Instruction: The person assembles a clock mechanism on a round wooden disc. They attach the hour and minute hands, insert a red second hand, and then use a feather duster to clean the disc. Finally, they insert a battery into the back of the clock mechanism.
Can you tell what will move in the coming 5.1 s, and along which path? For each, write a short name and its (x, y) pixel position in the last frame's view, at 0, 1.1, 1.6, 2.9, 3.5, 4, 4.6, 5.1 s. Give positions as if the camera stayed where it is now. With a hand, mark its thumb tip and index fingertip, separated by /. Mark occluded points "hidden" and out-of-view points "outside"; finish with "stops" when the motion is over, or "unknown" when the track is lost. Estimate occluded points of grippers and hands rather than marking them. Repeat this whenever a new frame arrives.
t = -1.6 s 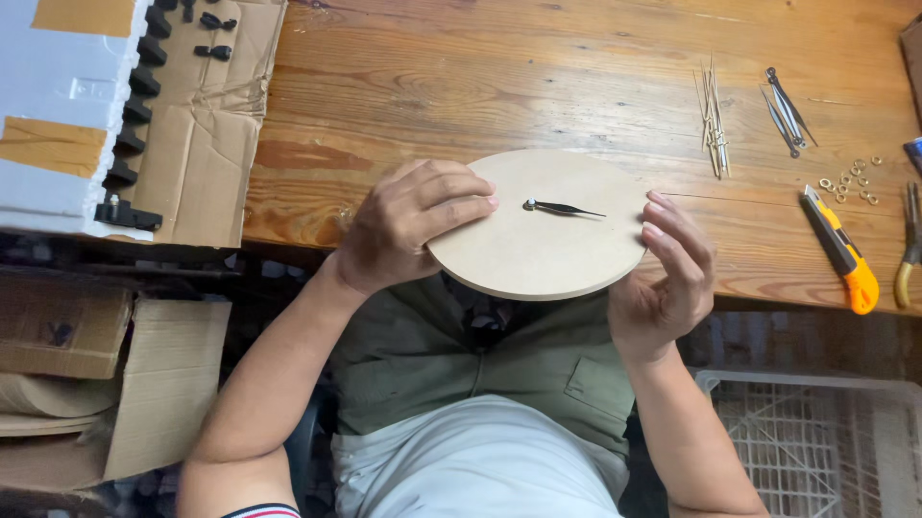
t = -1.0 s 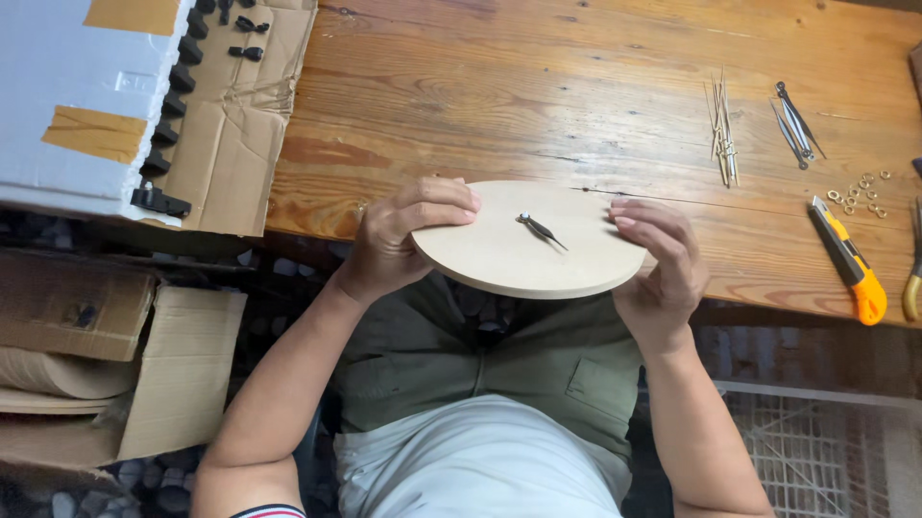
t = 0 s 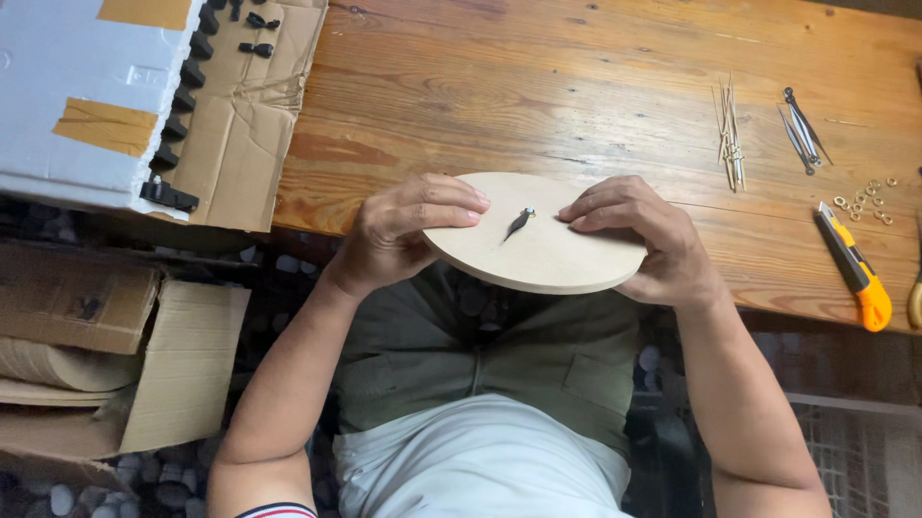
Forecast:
round wooden clock disc: (530, 230) (518, 236) (518, 240) (557, 189) stops
black minute hand: hidden hidden hidden hidden hidden hidden (666, 146) (636, 182)
left hand: (479, 245)/(486, 234) (462, 242)/(466, 230) (464, 246)/(464, 235) (611, 284)/(589, 239) (638, 279)/(594, 234) (638, 271)/(596, 232) (677, 235)/(660, 210) (659, 225)/(654, 231)
right hand: (574, 266)/(575, 236) (579, 258)/(580, 234) (603, 260)/(608, 253) (845, 190)/(856, 187) (808, 175)/(820, 181) (809, 168)/(814, 175) (674, 212)/(707, 218) (659, 251)/(693, 262)

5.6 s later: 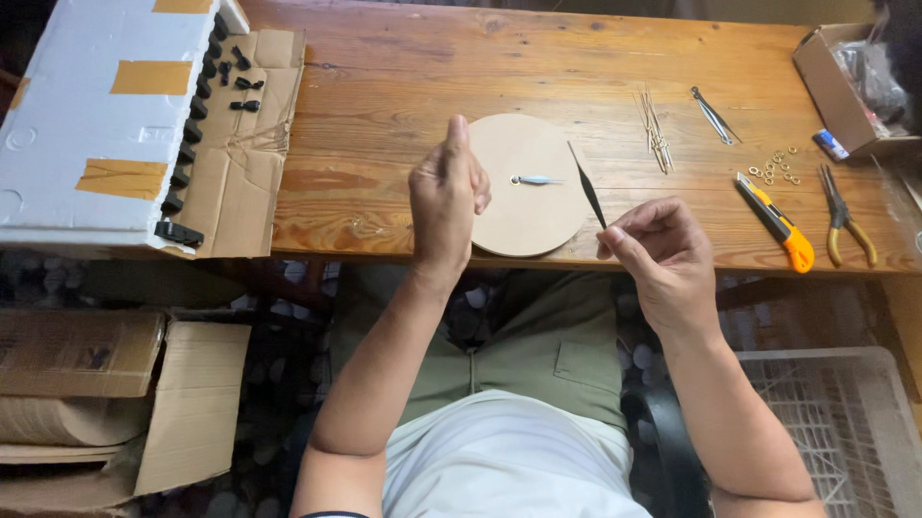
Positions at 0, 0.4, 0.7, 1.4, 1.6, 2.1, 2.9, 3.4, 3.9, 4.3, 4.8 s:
black minute hand: (589, 191) (555, 209) (594, 256) (558, 252) (556, 252) (568, 217) (560, 179) (548, 162) (539, 165) stops
left hand: (462, 133)/(485, 178) (574, 247)/(574, 255) (579, 284)/(574, 299) (549, 245)/(543, 268) (537, 235)/(534, 266) (492, 260)/(484, 202) (540, 268)/(520, 230) (510, 219)/(492, 192) (491, 178)/(493, 167) (502, 172)/(502, 169) (504, 169)/(503, 166)
right hand: (610, 237)/(634, 235) (580, 262)/(592, 253) (611, 255)/(634, 203) (571, 260)/(561, 256) (561, 257)/(554, 252) (562, 225)/(563, 218) (553, 186)/(553, 179) (544, 175)/(539, 161) (538, 177)/(534, 165) stops

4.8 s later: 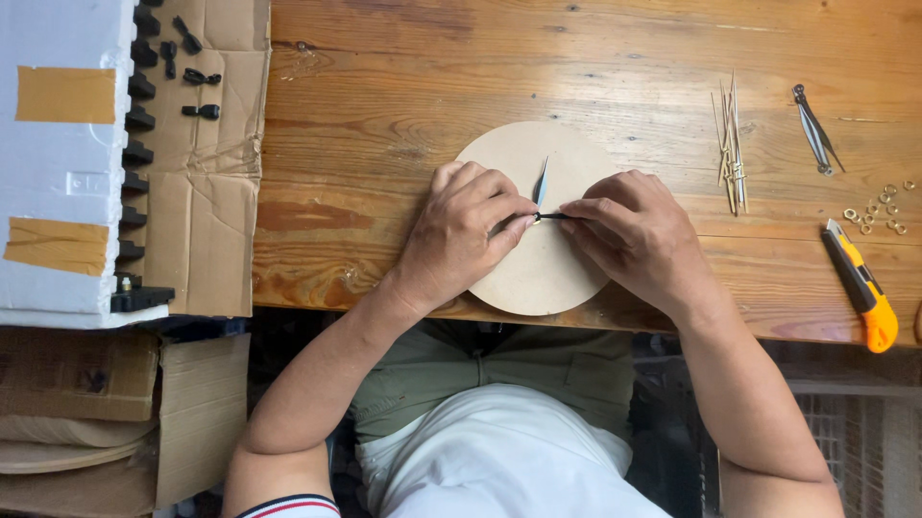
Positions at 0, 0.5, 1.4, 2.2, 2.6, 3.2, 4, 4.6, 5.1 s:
left hand: (530, 226)/(530, 224) (530, 225)/(530, 225) (521, 234)/(520, 236) (518, 232)/(519, 239) (511, 232)/(515, 241) (513, 236)/(513, 244) (512, 233)/(518, 235) (523, 223)/(501, 166) (527, 226)/(496, 148)
right hand: (571, 227)/(567, 216) (566, 231)/(560, 216) (559, 233)/(545, 225) (562, 237)/(544, 227) (561, 238)/(545, 228) (558, 238)/(546, 230) (550, 236)/(546, 223) (549, 228)/(552, 222) (547, 228)/(551, 216)

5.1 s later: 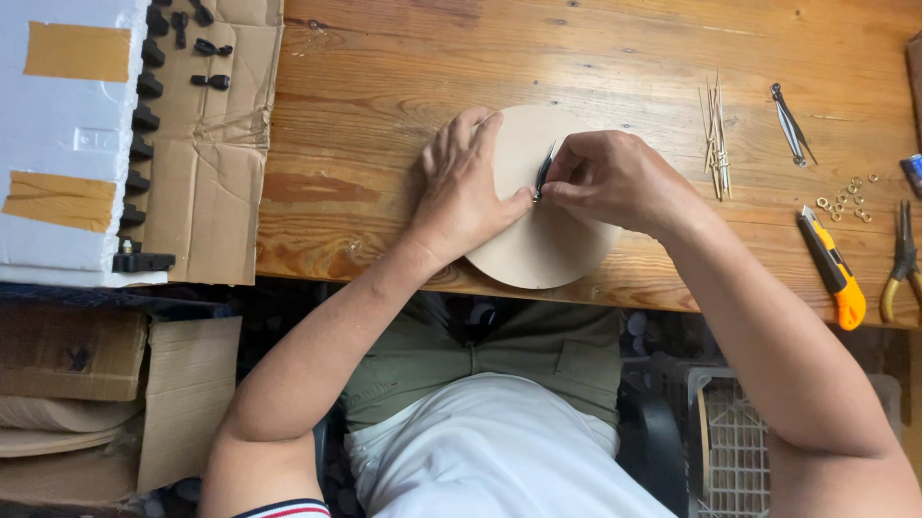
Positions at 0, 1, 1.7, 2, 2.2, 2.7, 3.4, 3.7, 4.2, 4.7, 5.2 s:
black minute hand: hidden (581, 199) (578, 196) (578, 197) (578, 196) (578, 195) (578, 197) (586, 193) (591, 174) stops
left hand: (529, 204)/(502, 128) (539, 208)/(499, 118) (541, 203)/(487, 105) (542, 204)/(486, 107) (543, 201)/(486, 106) (543, 201)/(486, 106) (527, 325)/(502, 169) (515, 309)/(484, 165) (500, 274)/(457, 126) (492, 264)/(458, 124) (486, 269)/(461, 132)
right hand: (550, 203)/(553, 194) (554, 198)/(551, 191) (552, 195)/(551, 192) (549, 195)/(549, 190) (548, 196)/(548, 190) (547, 196)/(547, 186) (606, 194)/(618, 162) (638, 183)/(623, 167) (663, 197)/(638, 168) (658, 196)/(636, 169) (668, 191)/(639, 170)

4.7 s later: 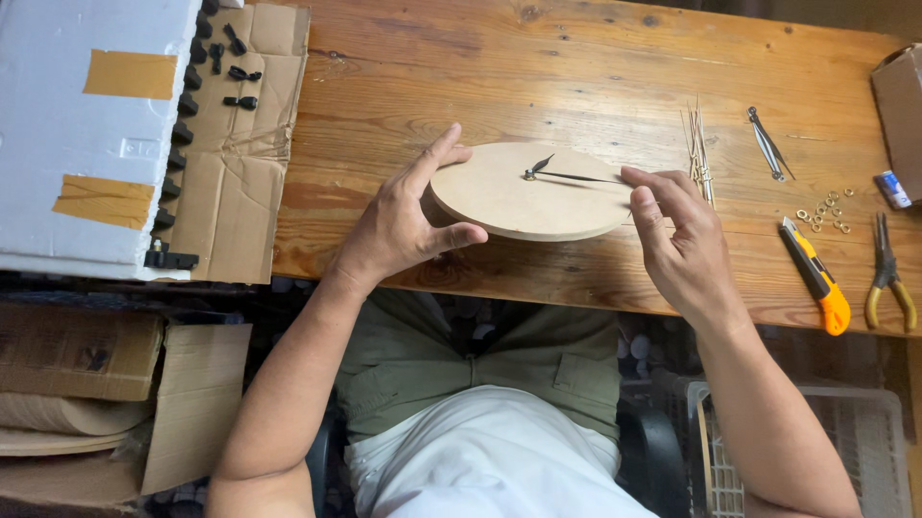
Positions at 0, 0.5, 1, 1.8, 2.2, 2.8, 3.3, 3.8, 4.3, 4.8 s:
round wooden clock disc: (532, 190) (531, 191) (526, 192) (502, 186) (499, 188) (495, 182) (485, 183) (478, 184) (480, 189) (485, 195)
black minute hand: (575, 177) (575, 178) (570, 181) (539, 161) (526, 161) (525, 155) (525, 163) (521, 165) (520, 169) (525, 173)
left hand: (488, 257)/(459, 136) (484, 263)/(462, 143) (476, 258)/(459, 138) (418, 236)/(440, 126) (412, 236)/(439, 124) (409, 215)/(441, 137) (391, 185)/(419, 130) (381, 189)/(405, 133) (383, 194)/(404, 136) (390, 207)/(409, 147)
right hand: (640, 198)/(620, 176) (648, 194)/(623, 177) (614, 199)/(616, 186) (579, 166)/(580, 163) (559, 158)/(562, 154) (575, 159)/(567, 156) (580, 178)/(570, 165) (574, 181)/(566, 168) (565, 180)/(563, 171) (574, 187)/(569, 171)

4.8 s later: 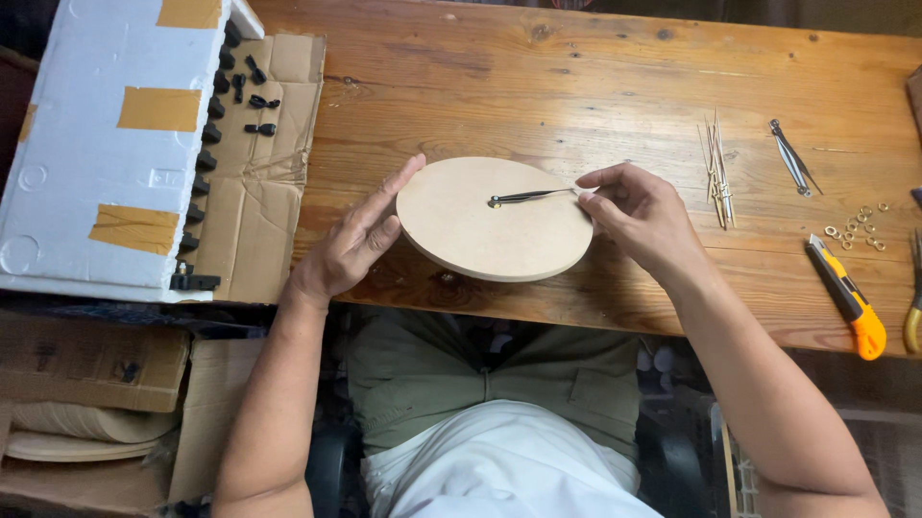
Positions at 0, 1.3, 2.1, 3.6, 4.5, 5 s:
round wooden clock disc: (494, 217) (531, 225) stops
black minute hand: (536, 193) (564, 210) (564, 210) (564, 210) (564, 210) hidden
thin gold second hand: hidden hidden hidden hidden (611, 202) (606, 155)
left hand: (399, 233)/(419, 173) (518, 278)/(525, 235) (524, 260)/(530, 232) (493, 236)/(489, 203) (594, 227)/(600, 201) (597, 216)/(601, 201)
right hand: (585, 207)/(581, 190) (602, 232)/(596, 219) (557, 257)/(537, 231) (720, 176)/(728, 174) (648, 201)/(648, 194) (601, 217)/(611, 212)

